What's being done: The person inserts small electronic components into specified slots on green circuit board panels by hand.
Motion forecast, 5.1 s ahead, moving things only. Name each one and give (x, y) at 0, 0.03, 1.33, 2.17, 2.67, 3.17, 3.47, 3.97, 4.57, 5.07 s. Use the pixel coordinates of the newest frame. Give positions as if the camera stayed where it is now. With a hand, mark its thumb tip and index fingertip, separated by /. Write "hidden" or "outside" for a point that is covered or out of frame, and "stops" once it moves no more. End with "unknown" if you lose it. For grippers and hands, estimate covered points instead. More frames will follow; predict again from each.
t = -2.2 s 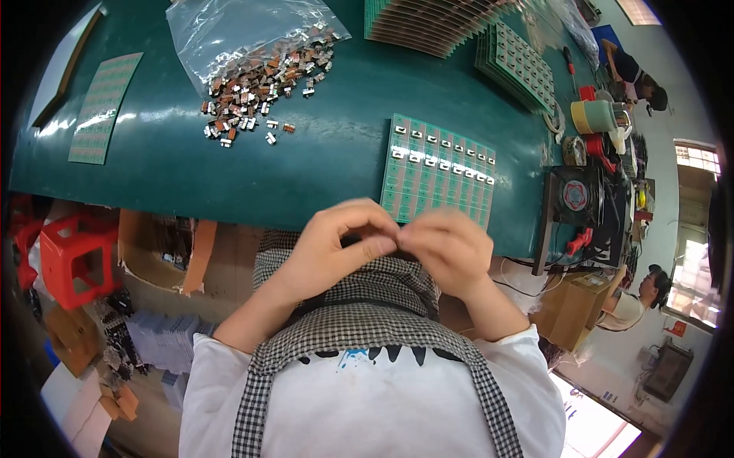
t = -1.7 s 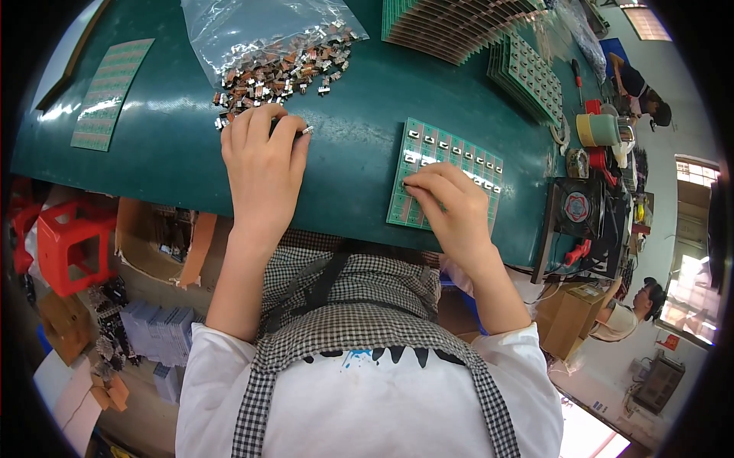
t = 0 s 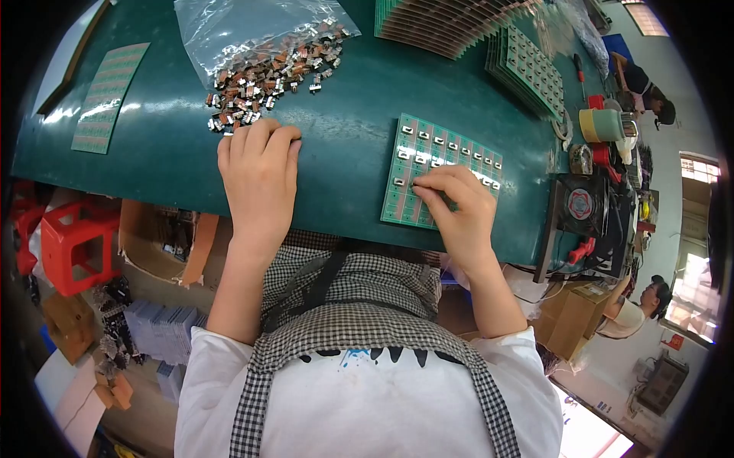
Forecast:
small slide switch: hidden hidden hidden (320, 155) (320, 154) (319, 153) (319, 152) (369, 194) (451, 191) (442, 190)
left hand: (296, 146)/(292, 132) (296, 147)/(294, 134) (305, 157)/(296, 127) (316, 164)/(319, 148) unknown
right hand: (421, 190)/(421, 179) (421, 190)/(421, 179) (445, 192)/(443, 179) (441, 196)/(440, 187) (444, 196)/(438, 186) (442, 197)/(437, 187) (433, 192)/(434, 183) (423, 199)/(424, 180) (448, 203)/(449, 189) (449, 195)/(447, 185)

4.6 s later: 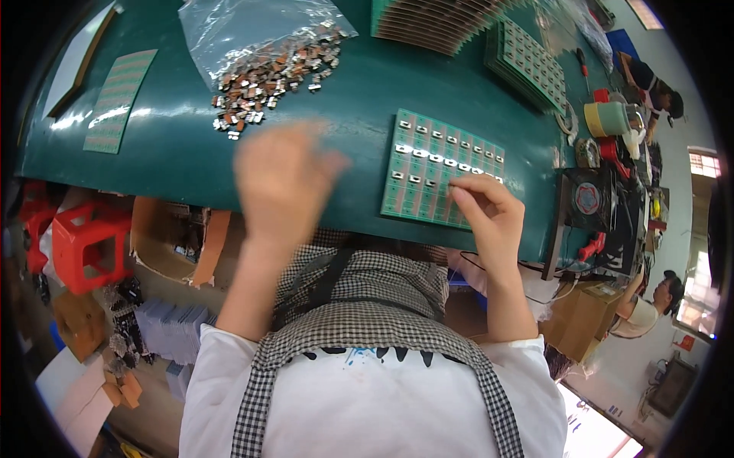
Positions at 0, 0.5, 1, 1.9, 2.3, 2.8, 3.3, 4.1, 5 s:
small slide switch: hidden hidden hidden hidden (410, 231) (464, 188) (454, 187) stops
left hand: (334, 165)/(318, 132) (292, 137)/(284, 104) (310, 142)/(301, 126) (388, 218)/(389, 205) (402, 239)/(409, 221) (328, 161)/(320, 132) (331, 161)/(329, 149) (382, 196)/(387, 164) (342, 131)/(341, 116)
right hand: (447, 197)/(448, 183) (449, 189)/(446, 179) (448, 195)/(449, 184) (390, 225)/(394, 193) (413, 236)/(414, 196) (470, 199)/(470, 186) (463, 193)/(459, 182) (456, 204)/(456, 190) (473, 199)/(475, 191)

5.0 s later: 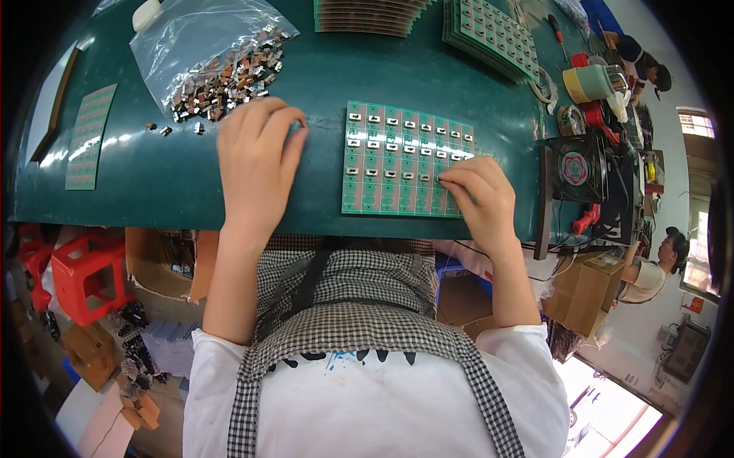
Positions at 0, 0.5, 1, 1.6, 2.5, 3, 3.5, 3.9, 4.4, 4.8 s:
small slide switch: (302, 124) (370, 195) (372, 196) (398, 219) (443, 211) (454, 177) stops
left hand: (298, 132)/(294, 119) (363, 205)/(368, 188) (367, 202)/(370, 188) (387, 228)/(390, 211) (393, 221)/(382, 198) (276, 122)/(271, 113) (286, 122)/(278, 115) (291, 126)/(286, 118) (296, 129)/(293, 120) (298, 128)/(293, 120)
right hand: (449, 184)/(449, 175) (453, 187)/(446, 175) (448, 184)/(446, 175) (421, 213)/(410, 186) (440, 217)/(441, 206) (463, 184)/(460, 171) stops

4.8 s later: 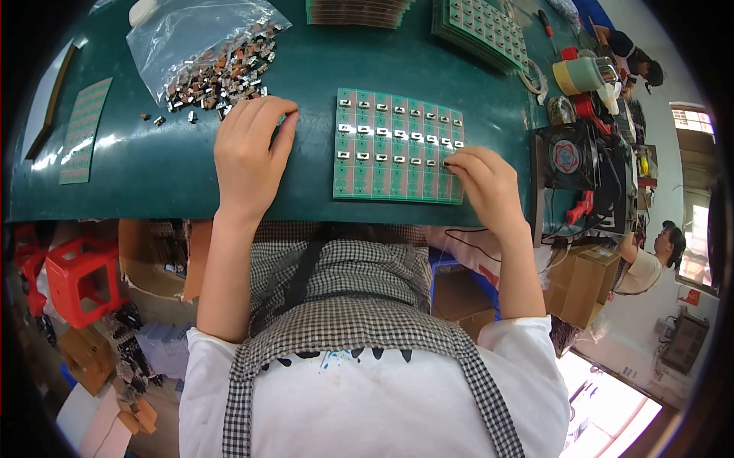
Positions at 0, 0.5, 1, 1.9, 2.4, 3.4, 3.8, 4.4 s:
small slide switch: (446, 164) (446, 161) (446, 163) (446, 163) (450, 162) (449, 160) (458, 167) (433, 218)
left hand: (291, 116)/(286, 108) (294, 111)/(290, 104) (295, 113)/(291, 106) (297, 114)/(293, 110) (299, 113)/(297, 108) (300, 111)/(296, 108) (301, 112)/(298, 105) (398, 222)/(402, 212)
right hand: (456, 169)/(453, 160) (456, 163)/(454, 155) (456, 166)/(455, 159) (458, 169)/(455, 160) (460, 166)/(458, 158) (461, 164)/(457, 155) (463, 173)/(461, 164) (440, 218)/(431, 199)

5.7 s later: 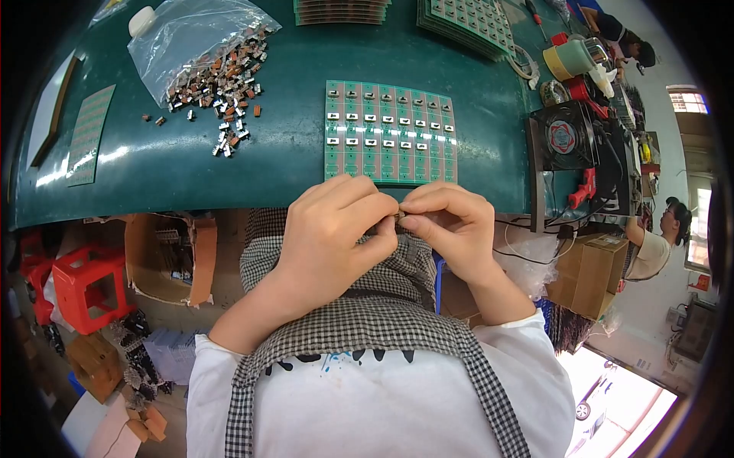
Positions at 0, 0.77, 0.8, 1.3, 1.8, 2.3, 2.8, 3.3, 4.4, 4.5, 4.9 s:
small slide switch: (400, 214) (453, 143) (451, 142) (437, 148) stops
small slide switch: hidden hidden hidden (298, 141) (364, 189) (384, 214) (457, 144) (450, 151) stops
small slide switch: hidden hidden hidden hidden hidden hidden hidden hidden (355, 192) (357, 169) (345, 169)
left hand: (386, 219)/(384, 215) (323, 163)/(323, 147) (307, 152)/(306, 138) (295, 147)/(294, 136) (358, 199)/(362, 162) (375, 221)/(384, 190) (296, 168)/(281, 142) (242, 141)/(238, 131) (335, 200)/(338, 191) (296, 171)/(283, 155) (257, 148)/(249, 138)
right hand: (403, 223)/(400, 207) (454, 154)/(451, 140) (457, 148)/(455, 134) (445, 153)/(441, 144) (402, 197)/(394, 171) (394, 216)/(389, 200) (462, 154)/(463, 143) (459, 157)/(458, 150) (356, 198)/(358, 184) (364, 181)/(361, 164) (359, 177)/(350, 165)

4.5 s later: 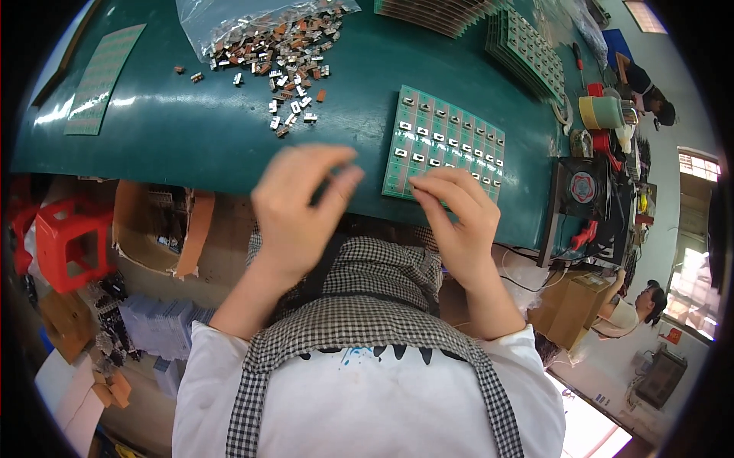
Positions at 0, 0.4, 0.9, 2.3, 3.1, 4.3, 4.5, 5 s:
small slide switch: (413, 183) (397, 179) stops
small slide switch: hidden hidden hidden (288, 137) (400, 204) (432, 191) stops
small slide switch: hidden hidden hidden hidden (294, 143) (372, 181) (406, 205) (432, 232)
left hand: (351, 171)/(342, 151) (304, 133)/(300, 120) (305, 141)/(305, 127) (289, 144)/(284, 132) (391, 210)/(411, 167) (360, 185)/(363, 175) (392, 211)/(404, 186) (419, 234)/(430, 202)
right hand: (416, 196)/(420, 180) (408, 190)/(405, 176) (410, 190)/(405, 177) (420, 194)/(421, 181) (410, 210)/(410, 191) (443, 198)/(438, 181) (417, 223)/(423, 195) (423, 239)/(436, 222)

